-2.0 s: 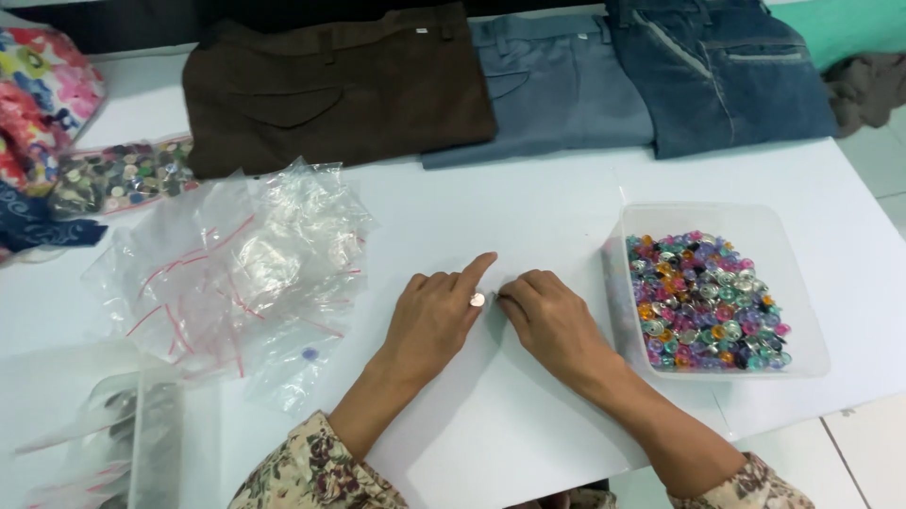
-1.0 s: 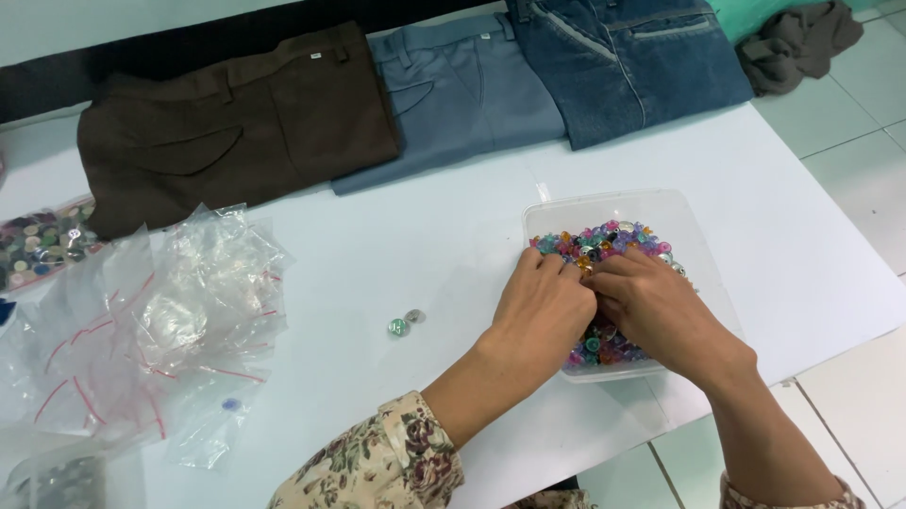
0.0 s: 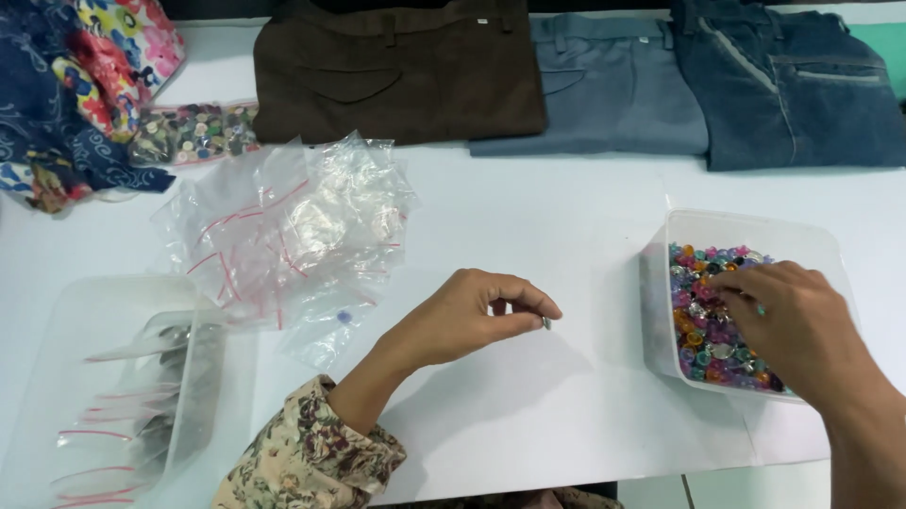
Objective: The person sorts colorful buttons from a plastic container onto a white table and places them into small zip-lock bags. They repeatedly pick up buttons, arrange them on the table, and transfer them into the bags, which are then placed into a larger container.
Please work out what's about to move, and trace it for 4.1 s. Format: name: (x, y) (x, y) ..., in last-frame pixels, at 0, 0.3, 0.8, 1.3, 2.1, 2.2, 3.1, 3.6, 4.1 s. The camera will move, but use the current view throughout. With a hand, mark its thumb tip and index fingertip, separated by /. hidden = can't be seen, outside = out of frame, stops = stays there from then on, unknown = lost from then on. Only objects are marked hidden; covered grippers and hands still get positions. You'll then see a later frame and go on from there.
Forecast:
silver button: (546, 322) (508, 317) hidden hidden (507, 313) stops
silver button: hidden (592, 326) (526, 302) stops
left hand: (537, 321)/(556, 318) (502, 319)/(518, 308) (501, 318)/(513, 298) (564, 313)/(588, 302) (681, 305)/(684, 310) (713, 308)/(690, 320) (501, 335)/(492, 340) (536, 321)/(536, 309) (716, 336)/(731, 341)
right hand: (728, 301)/(713, 281) (597, 339)/(587, 315) (530, 310)/(517, 294) (657, 357)/(658, 340) (722, 357)/(723, 352) (728, 349)/(730, 338) (534, 335)/(531, 328) (599, 371)/(593, 348) (758, 367)/(763, 340)

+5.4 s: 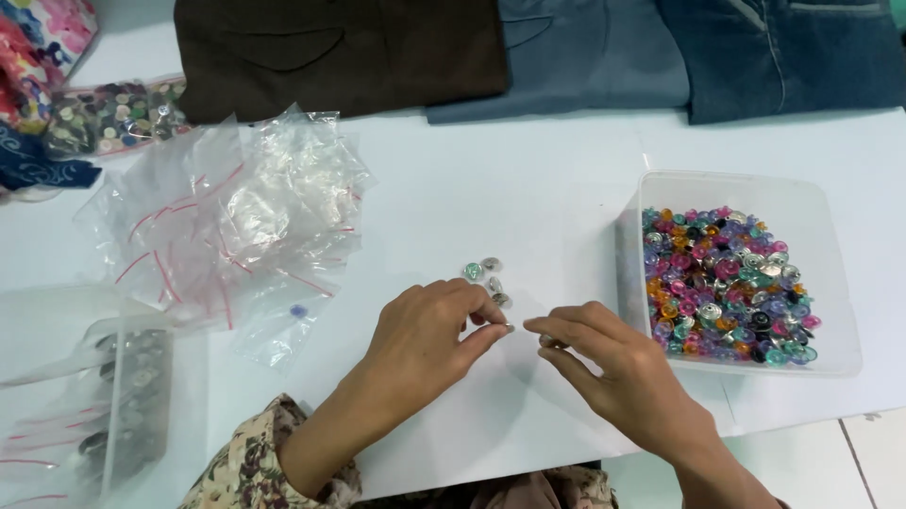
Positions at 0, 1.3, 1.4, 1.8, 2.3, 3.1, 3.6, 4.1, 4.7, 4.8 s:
silver button: (508, 328) (473, 332) stops
silver button: (532, 331) (491, 321) stops
silver button: hidden hidden hidden hidden (804, 320) (501, 349) stops
small clear zip-lock bag: hidden hidden hidden hidden hidden hidden hidden (284, 286) (304, 276) (339, 285)
left hand: (502, 329)/(494, 329) (733, 276)/(740, 269) (753, 263)/(760, 259) (751, 262)/(749, 259) (766, 247)/(757, 278) (433, 342)/(425, 379) (425, 334)/(428, 362) (274, 297)/(274, 284) (283, 282)/(352, 266) (301, 264)/(338, 231)
right hand: (544, 354)/(528, 322) (761, 309)/(766, 289) (751, 309)/(757, 293) (741, 310)/(757, 302) (803, 329)/(818, 326) (509, 355)/(505, 344) (498, 334)/(491, 323) (328, 245)/(325, 236) (351, 271)/(337, 272) (384, 296)/(361, 299)

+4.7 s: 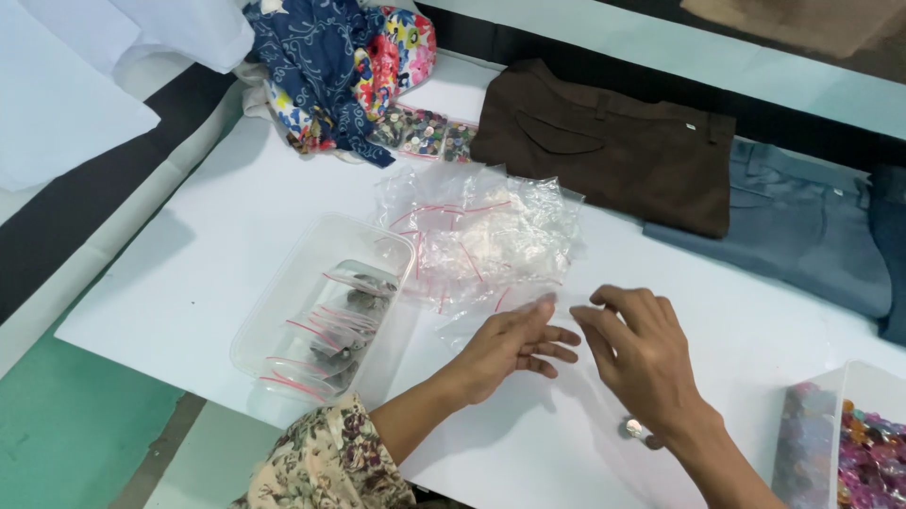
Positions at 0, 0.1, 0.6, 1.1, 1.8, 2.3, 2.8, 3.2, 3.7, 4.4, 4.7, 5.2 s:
silver button: hidden hidden hidden hidden hidden (667, 366) (684, 361) hidden hidden hidden hidden hidden
small clear zip-lock bag: (545, 304) (569, 324) (639, 336) (639, 377) (634, 373) (630, 361) stops
left hand: (550, 303)/(570, 313) (563, 296)/(567, 282) (651, 346)/(666, 338) (640, 365)/(634, 368) (650, 413)/(666, 360) (648, 401)/(655, 342) (648, 408)/(654, 345) (647, 404)/(654, 349) (644, 396)/(650, 340) (640, 394)/(645, 332) (638, 394)/(645, 333) (642, 401)/(651, 343)
right hand: (587, 318)/(580, 314) (603, 350)/(592, 343) (676, 377)/(673, 356) (637, 401)/(650, 387) (675, 401)/(666, 389) (655, 370)/(658, 353) (685, 365)/(687, 352) (672, 376)/(676, 362) (668, 384)/(667, 361) (630, 402)/(630, 390) (664, 380)/(663, 371) (681, 378)/(681, 367)

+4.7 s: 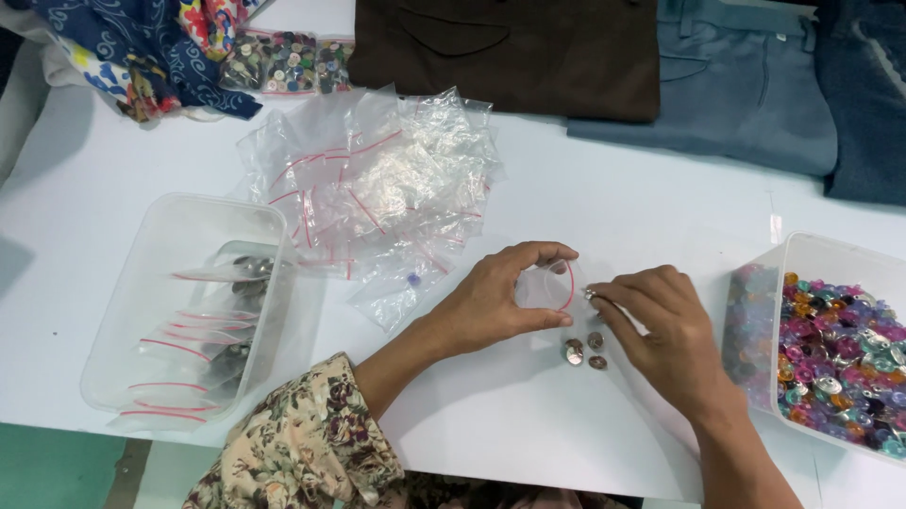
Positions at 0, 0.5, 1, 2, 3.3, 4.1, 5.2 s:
silver button: (573, 356) (573, 356) (573, 356) (573, 356) (573, 356) (597, 321) hidden
small clear zip-lock bag: (546, 287) (552, 292) (550, 293) (553, 298) (558, 303) (562, 309) (558, 289)
left hand: (564, 326)/(566, 256) (571, 331)/(575, 265) (572, 331)/(577, 265) (571, 334)/(578, 269) (577, 343)/(585, 280) (581, 345)/(590, 288) (576, 327)/(583, 260)
right hand: (596, 301)/(593, 292) (608, 298)/(606, 287) (623, 298)/(617, 270) (606, 306)/(605, 286) (617, 337)/(608, 328) (611, 332)/(600, 324) (600, 353)/(587, 344)

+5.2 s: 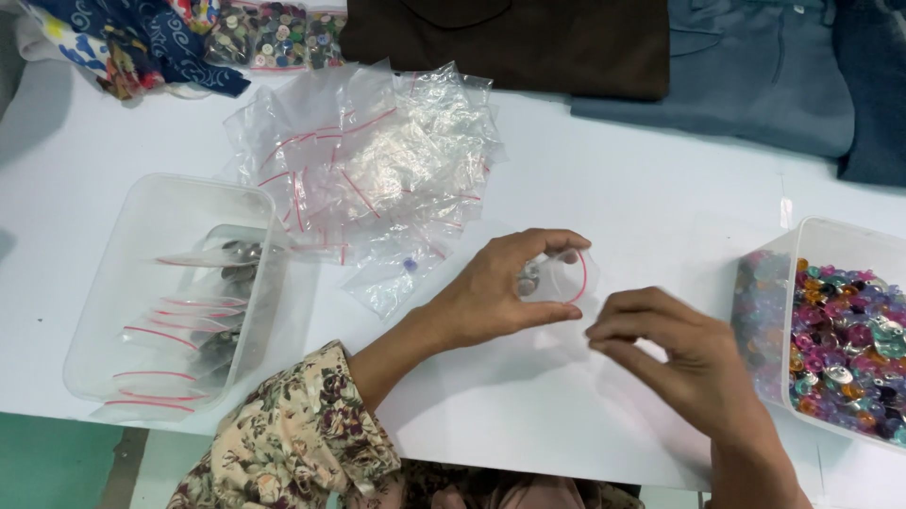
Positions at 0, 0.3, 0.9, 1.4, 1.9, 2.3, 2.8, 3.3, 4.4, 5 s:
small clear zip-lock bag: (558, 279) (567, 301) (564, 259) (585, 282) (619, 276) (608, 278) (608, 280) (610, 277) (600, 267) (602, 282)
left hand: (576, 318)/(584, 248) (587, 343)/(600, 275) (567, 269)/(594, 239) (579, 262)/(606, 245) (590, 323)/(587, 295) (586, 318)/(578, 305) (586, 291)/(578, 290) (589, 295)/(578, 296) (590, 289)/(580, 279) (597, 290)/(590, 287)
right hand: (600, 346)/(588, 336) (616, 328)/(611, 308) (639, 299)/(632, 282) (586, 305)/(593, 303) (609, 294)/(613, 295) (606, 291)/(601, 285) (608, 288)/(602, 283) (603, 292)/(606, 293) (584, 301)/(590, 300) (622, 276)/(623, 277)

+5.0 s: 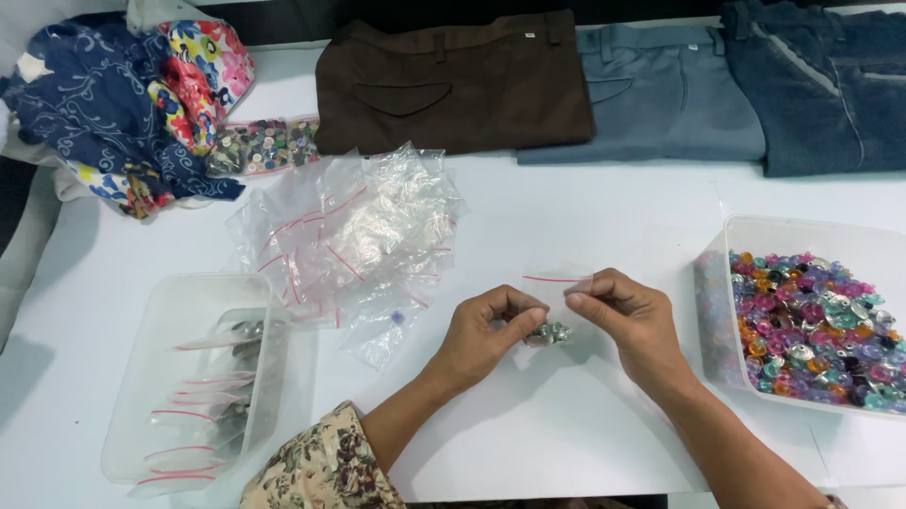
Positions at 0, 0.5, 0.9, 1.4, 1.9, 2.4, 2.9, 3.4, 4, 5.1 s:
small clear zip-lock bag: (553, 308) (554, 305) (540, 313) (548, 309) (469, 334) (202, 298) (192, 329) hidden hidden hidden
left hand: (547, 317)/(544, 314) (544, 316)/(542, 313) (532, 305)/(528, 300) (544, 319)/(537, 308) (416, 355)/(417, 309) (225, 350)/(232, 338) (213, 360)/(221, 345) (501, 394)/(515, 381) (720, 360)/(716, 380) (744, 296)/(741, 295)
right hand: (570, 300)/(572, 301) (552, 315)/(554, 304) (534, 342)/(550, 341) (552, 321)/(552, 312) (488, 327)/(482, 323) (211, 281)/(210, 265) (219, 322)/(216, 313) (583, 405)/(560, 379) (862, 399)/(797, 378) (801, 327)/(789, 319)

